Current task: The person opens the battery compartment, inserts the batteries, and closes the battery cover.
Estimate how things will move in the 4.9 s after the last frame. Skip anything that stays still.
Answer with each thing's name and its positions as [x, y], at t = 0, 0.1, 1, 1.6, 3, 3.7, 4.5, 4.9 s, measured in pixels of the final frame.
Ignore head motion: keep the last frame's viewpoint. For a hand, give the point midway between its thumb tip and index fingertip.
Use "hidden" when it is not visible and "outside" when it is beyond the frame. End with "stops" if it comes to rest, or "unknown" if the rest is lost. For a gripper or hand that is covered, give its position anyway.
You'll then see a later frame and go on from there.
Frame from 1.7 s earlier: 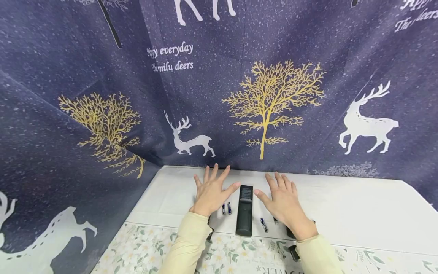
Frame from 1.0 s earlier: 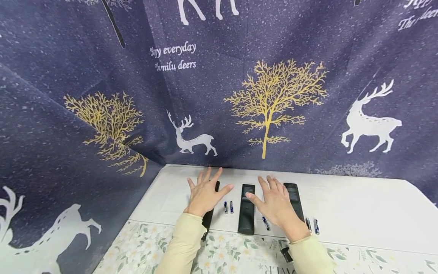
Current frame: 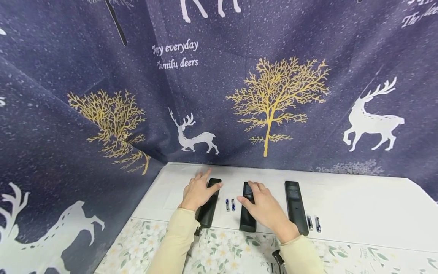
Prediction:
long black remote control: [210, 204] [210, 204] [210, 204] [210, 204] [209, 201] [213, 192] [216, 190] [217, 189]
black battery cover: [207, 215] [207, 215] [207, 215] [207, 215] [208, 212] [213, 207] [218, 204] [218, 203]
left hand: [214, 176] [213, 176] [212, 179] [211, 180] [212, 188] [209, 176] [208, 173] [208, 172]
right hand: [244, 190] [242, 191] [225, 197] [217, 205] [216, 204] [216, 196] stops

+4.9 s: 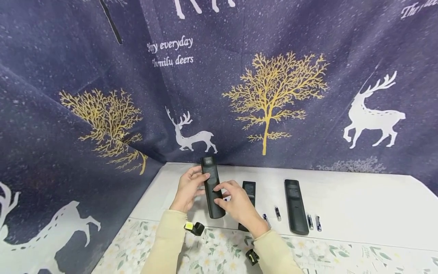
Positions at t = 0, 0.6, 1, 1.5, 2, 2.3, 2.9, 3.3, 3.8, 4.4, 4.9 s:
long black remote control: [213, 188] [212, 188] [212, 187] [213, 187] [212, 186] [212, 186] [211, 186] [209, 185] [204, 184] stops
black battery cover: [215, 202] [213, 203] [214, 202] [215, 202] [214, 202] [214, 201] [214, 200] [214, 201] [218, 203] [221, 210] [220, 223]
left hand: [206, 171] [205, 169] [204, 165] [204, 164] [203, 164] [203, 164] [202, 164] [200, 164] [195, 163] stops
right hand: [213, 197] [213, 197] [213, 197] [214, 197] [214, 197] [214, 197] [212, 195] [214, 194] [217, 197] [219, 205] [217, 218]

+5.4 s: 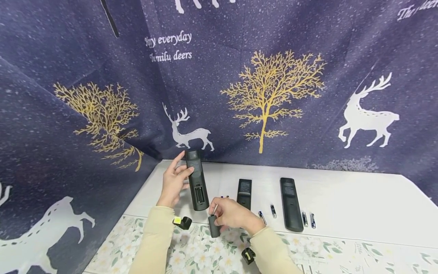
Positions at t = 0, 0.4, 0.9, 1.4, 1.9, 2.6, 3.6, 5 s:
blue and silver battery: hidden hidden hidden [222, 200] [222, 200] [221, 199] [220, 201] [206, 192]
right hand: [213, 222] [214, 224] [215, 216] [218, 202] [220, 201] [219, 204] [217, 201] [206, 188]

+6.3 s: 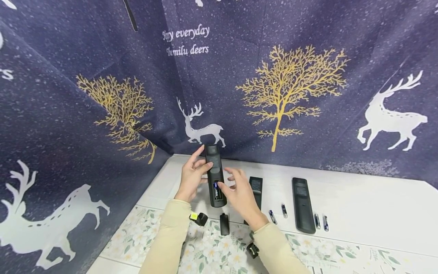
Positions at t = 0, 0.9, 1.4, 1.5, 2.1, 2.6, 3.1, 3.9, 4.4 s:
right hand: [219, 176] [221, 173] [221, 173] [222, 173] [223, 174] [222, 174] [221, 175] [234, 183] [236, 196]

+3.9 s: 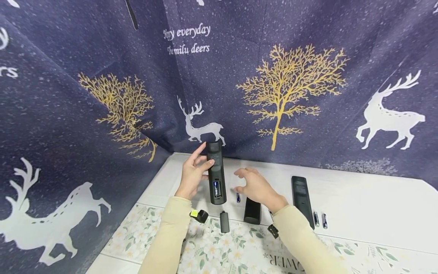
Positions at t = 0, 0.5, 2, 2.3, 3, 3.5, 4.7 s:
blue and silver battery: [238, 197] [238, 197] [235, 196] [232, 196] [235, 183] [228, 186] [218, 187]
right hand: [234, 181] [236, 195] [235, 199] [233, 197] [232, 181] [225, 185] [217, 192]

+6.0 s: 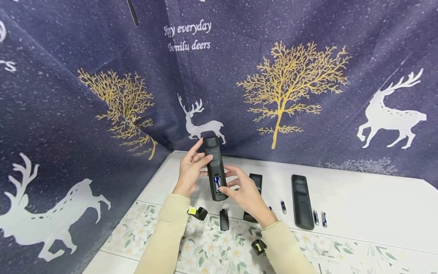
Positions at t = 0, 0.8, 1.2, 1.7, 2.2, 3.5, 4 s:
long black remote control: [216, 169] [210, 169] [207, 169] [206, 168] [206, 168] [213, 171] [214, 171]
black battery cover: [224, 220] [224, 220] [224, 220] [224, 220] [224, 220] [223, 187] [220, 187]
blue and silver battery: [220, 183] [214, 183] [211, 182] [211, 183] [211, 183] [217, 186] hidden
left hand: [206, 147] [201, 148] [197, 148] [197, 148] [196, 148] [205, 149] [206, 149]
right hand: [221, 178] [221, 193] [223, 211] [222, 218] [222, 217] [221, 185] [218, 182]

